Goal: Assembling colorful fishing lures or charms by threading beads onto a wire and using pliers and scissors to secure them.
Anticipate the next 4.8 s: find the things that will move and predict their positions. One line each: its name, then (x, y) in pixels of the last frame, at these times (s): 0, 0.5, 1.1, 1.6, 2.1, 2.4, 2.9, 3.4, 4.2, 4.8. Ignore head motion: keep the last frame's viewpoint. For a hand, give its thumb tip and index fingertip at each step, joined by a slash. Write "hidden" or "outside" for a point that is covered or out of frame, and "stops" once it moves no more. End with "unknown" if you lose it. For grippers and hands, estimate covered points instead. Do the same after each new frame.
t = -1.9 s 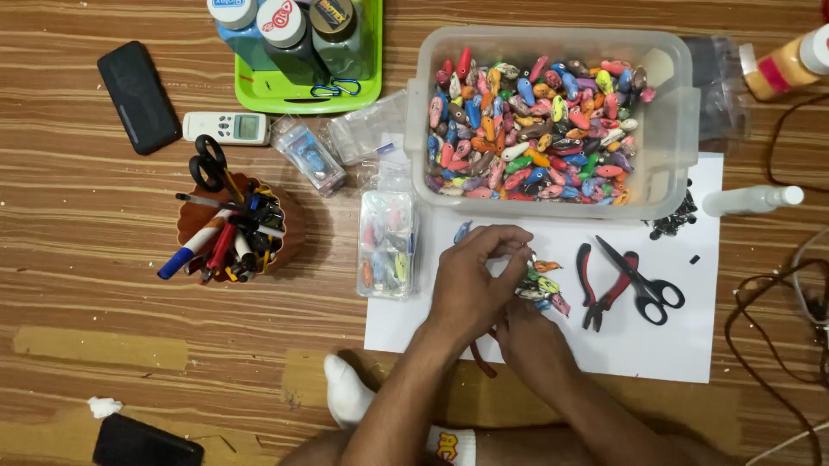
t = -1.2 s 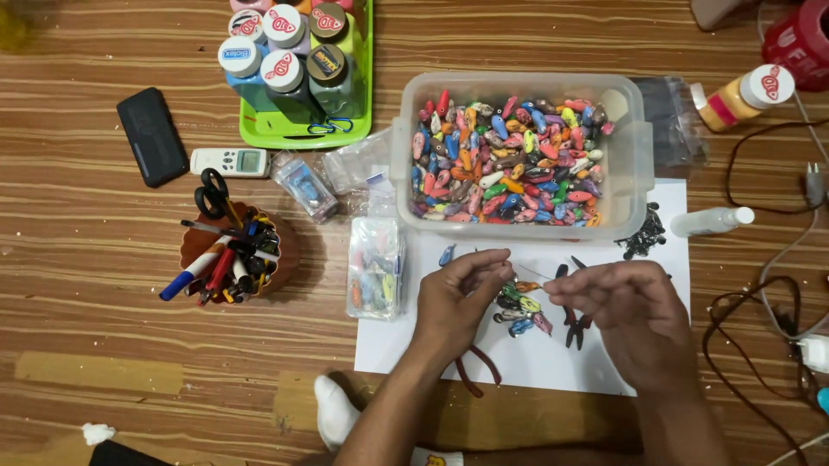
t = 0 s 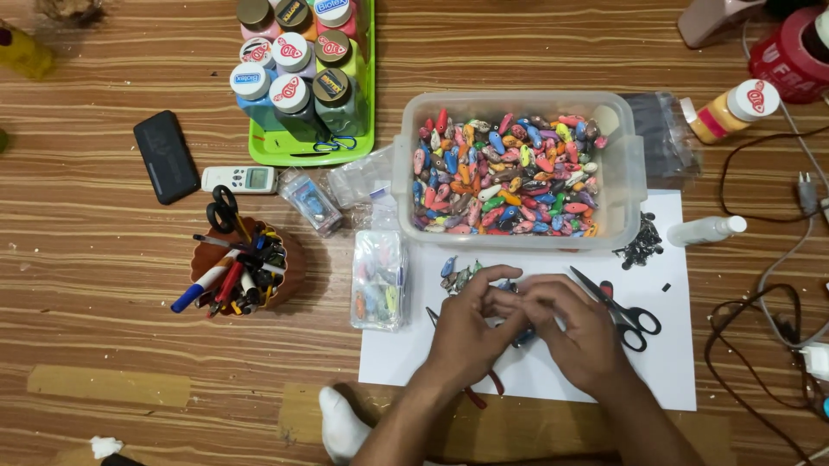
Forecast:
thin metal wire: (519, 295) (529, 292) (518, 311) (522, 317) (533, 306) (526, 301) (556, 301) (546, 296) (550, 308) (543, 293)
left hand: (527, 318)/(519, 275) (516, 299)/(516, 297) (513, 317)/(513, 322) (511, 317)/(518, 326) (532, 322)/(529, 303) (524, 318)/(524, 309) (514, 312)/(513, 308) (520, 316)/(530, 320) (530, 325)/(540, 323) (512, 305)/(511, 278)
right hand: (528, 311)/(522, 306) (540, 306)/(543, 290) (529, 325)/(524, 312) (529, 332)/(527, 321) (542, 322)/(529, 302) (537, 322)/(529, 298) (607, 315)/(606, 304) (613, 283)/(606, 276) (588, 290)/(568, 265) (583, 280)/(571, 268)

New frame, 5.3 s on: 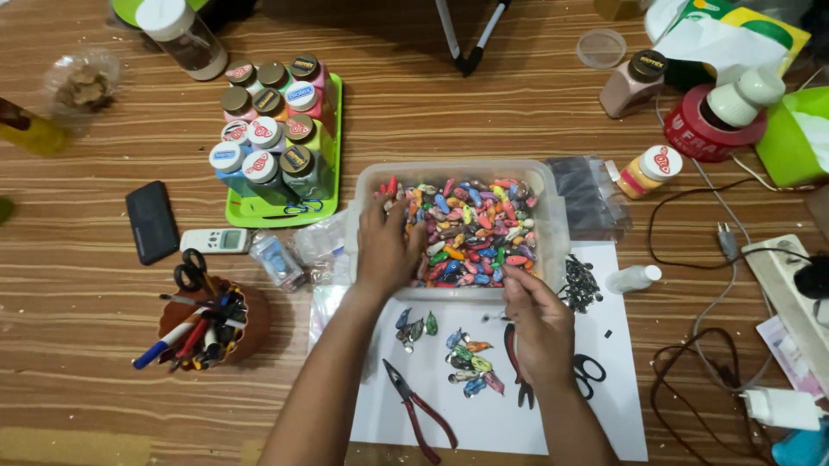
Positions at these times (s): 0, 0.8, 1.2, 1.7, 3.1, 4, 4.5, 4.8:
red lure bead: hidden (427, 264) (432, 335) (421, 349) (460, 354) (468, 356) (464, 352) (466, 359)
thin metal wire: (500, 265) (484, 277) (489, 270) (454, 305) (465, 329) (483, 326) (472, 326) (459, 339)
left hand: (420, 226)/(407, 199) (433, 281)/(433, 248) (429, 347)/(437, 322) (413, 364)/(424, 327) (463, 357)/(460, 353) (463, 363)/(471, 348) (462, 354)/(462, 354) (456, 350)/(457, 352)
right hand: (511, 288)/(503, 270) (488, 310)/(487, 280) (495, 297)/(497, 274) (463, 320)/(459, 305) (467, 366)/(464, 351) (477, 359)/(483, 354) (470, 360)/(468, 355) (456, 369)/(462, 332)

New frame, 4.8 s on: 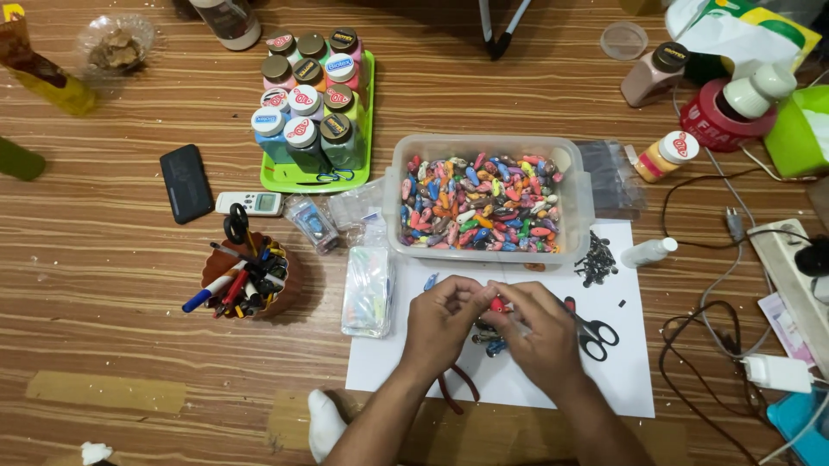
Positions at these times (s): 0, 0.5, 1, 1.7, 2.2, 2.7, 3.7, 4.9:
black-handled scissors: (589, 333) (589, 333) (589, 333) (589, 333) (589, 333) (573, 320) (501, 347) (499, 352)
red lure bead: (497, 306) (494, 303) (485, 283) (500, 304) (492, 298) (483, 292) (468, 258) (468, 268)
thin metal wire: (492, 287) (498, 296) (502, 303) (514, 321) hidden hidden hidden hidden
left hand: (490, 297)/(489, 300) (487, 293)/(490, 300) (487, 301)/(479, 268) (499, 304)/(491, 288) (487, 295)/(487, 285) (474, 291)/(477, 271) (458, 269)/(469, 246) (459, 278)/(465, 233)
right hand: (488, 315)/(494, 282) (492, 316)/(513, 328) (514, 315)/(513, 307) (497, 309)/(492, 290) (539, 320)/(544, 306) (590, 348)/(600, 339) (509, 387)/(498, 389) (497, 381)/(501, 384)

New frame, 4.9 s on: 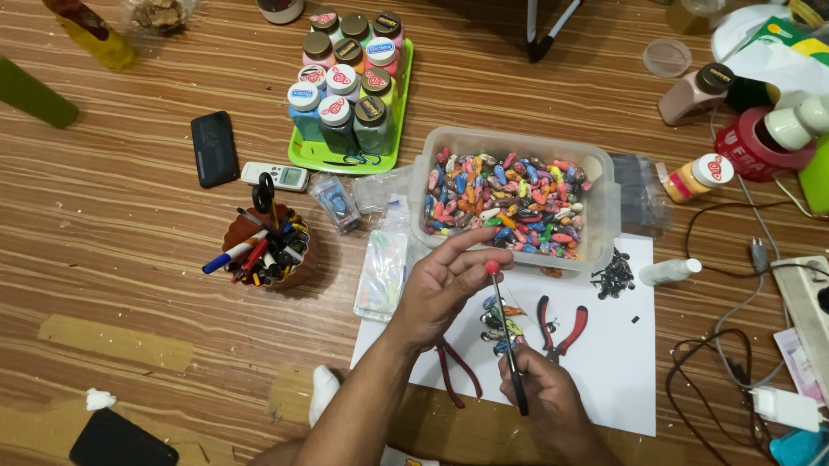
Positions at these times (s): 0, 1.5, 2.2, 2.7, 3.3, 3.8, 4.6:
black-handled scissors: (510, 353) (511, 354) (510, 355) (510, 355) (516, 354) (529, 341) (534, 337)
red lure bead: (492, 267) (492, 268) (487, 266) (487, 264) (489, 266) (484, 275) (500, 295)
left hand: (483, 275)/(492, 233) (485, 277)/(499, 261) (482, 275)/(495, 258) (481, 275)/(493, 256) (481, 276)/(493, 258) (481, 280)/(487, 265) (501, 301)/(497, 286)
right hand: (502, 383)/(505, 386) (507, 379)/(505, 388) (505, 385)/(504, 386) (506, 385)/(503, 389) (524, 391)/(519, 402) (523, 389)/(547, 386) (536, 380)/(561, 365)

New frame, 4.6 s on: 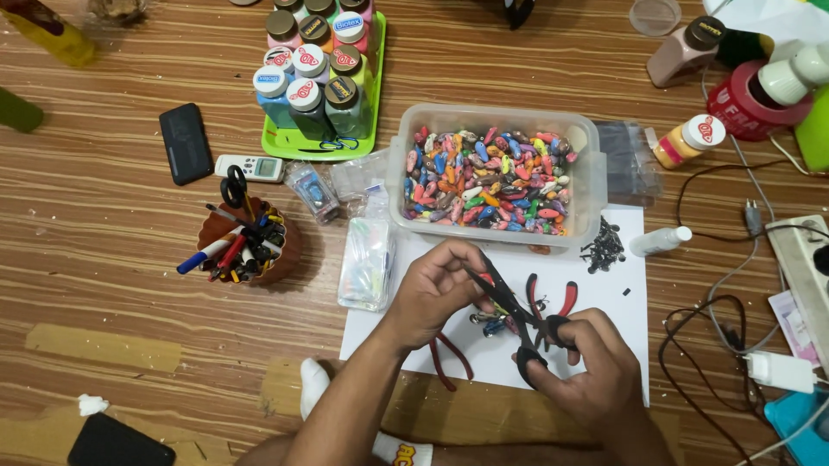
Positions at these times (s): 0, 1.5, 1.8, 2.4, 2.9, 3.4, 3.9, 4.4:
black-handled scissors: (522, 318) (511, 323) (512, 326) (531, 312) (548, 315) (544, 325) (507, 277) (507, 277)
red lure bead: (483, 278) (487, 282) (492, 283) (503, 279) (489, 264) (469, 257) (465, 254) (462, 248)
left hand: (484, 285)/(480, 270) (483, 293)/(475, 275) (486, 286)/(489, 264) (506, 301)/(504, 261) (493, 285)/(499, 273) (478, 269)/(476, 238) (474, 265)/(469, 240) (452, 244)/(462, 220)
right hand: (526, 362)/(552, 345) (520, 372)/(554, 365) (529, 364)/(554, 367) (534, 347)/(555, 351) (578, 343)/(583, 347) (567, 338)/(579, 341) (520, 307)/(517, 287) (534, 297)/(524, 286)

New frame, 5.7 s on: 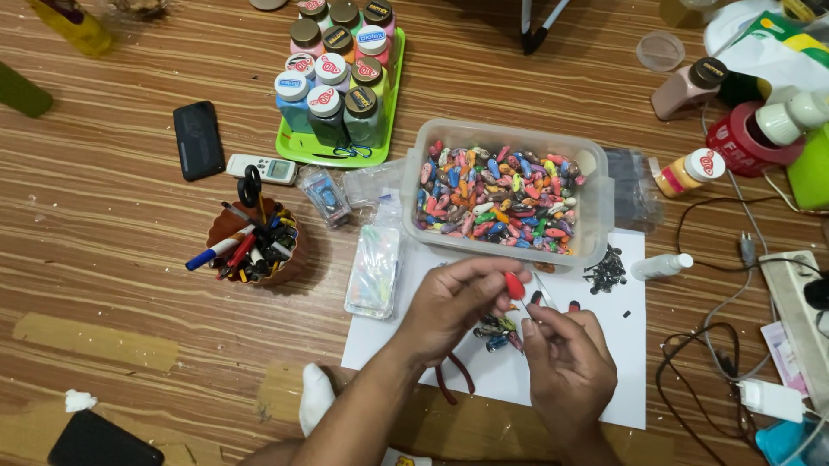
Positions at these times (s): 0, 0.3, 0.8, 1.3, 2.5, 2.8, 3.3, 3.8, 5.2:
red lure bead: (513, 285) (522, 295) (526, 298) (528, 302) (524, 302) (522, 297) (524, 299) (515, 296) (512, 318)
thin metal wire: (526, 311) (530, 314) (530, 317) (532, 319) hidden hidden hidden (534, 293) (535, 317)
left hand: (497, 283)/(517, 268) (507, 292)/(527, 275) (510, 295)/(530, 283) (514, 300)/(532, 288) (536, 318)/(525, 292) (536, 312)/(523, 287) (532, 311)/(532, 286) (512, 301)/(517, 289) (521, 329)/(526, 316)
right hand: (526, 329)/(531, 310) (530, 331)/(534, 317) (529, 335)/(532, 319) (532, 334)/(535, 320) (515, 330)/(518, 316) (514, 332)/(521, 316) (544, 316)/(545, 295) (606, 302)/(656, 273) (546, 331)/(548, 320)

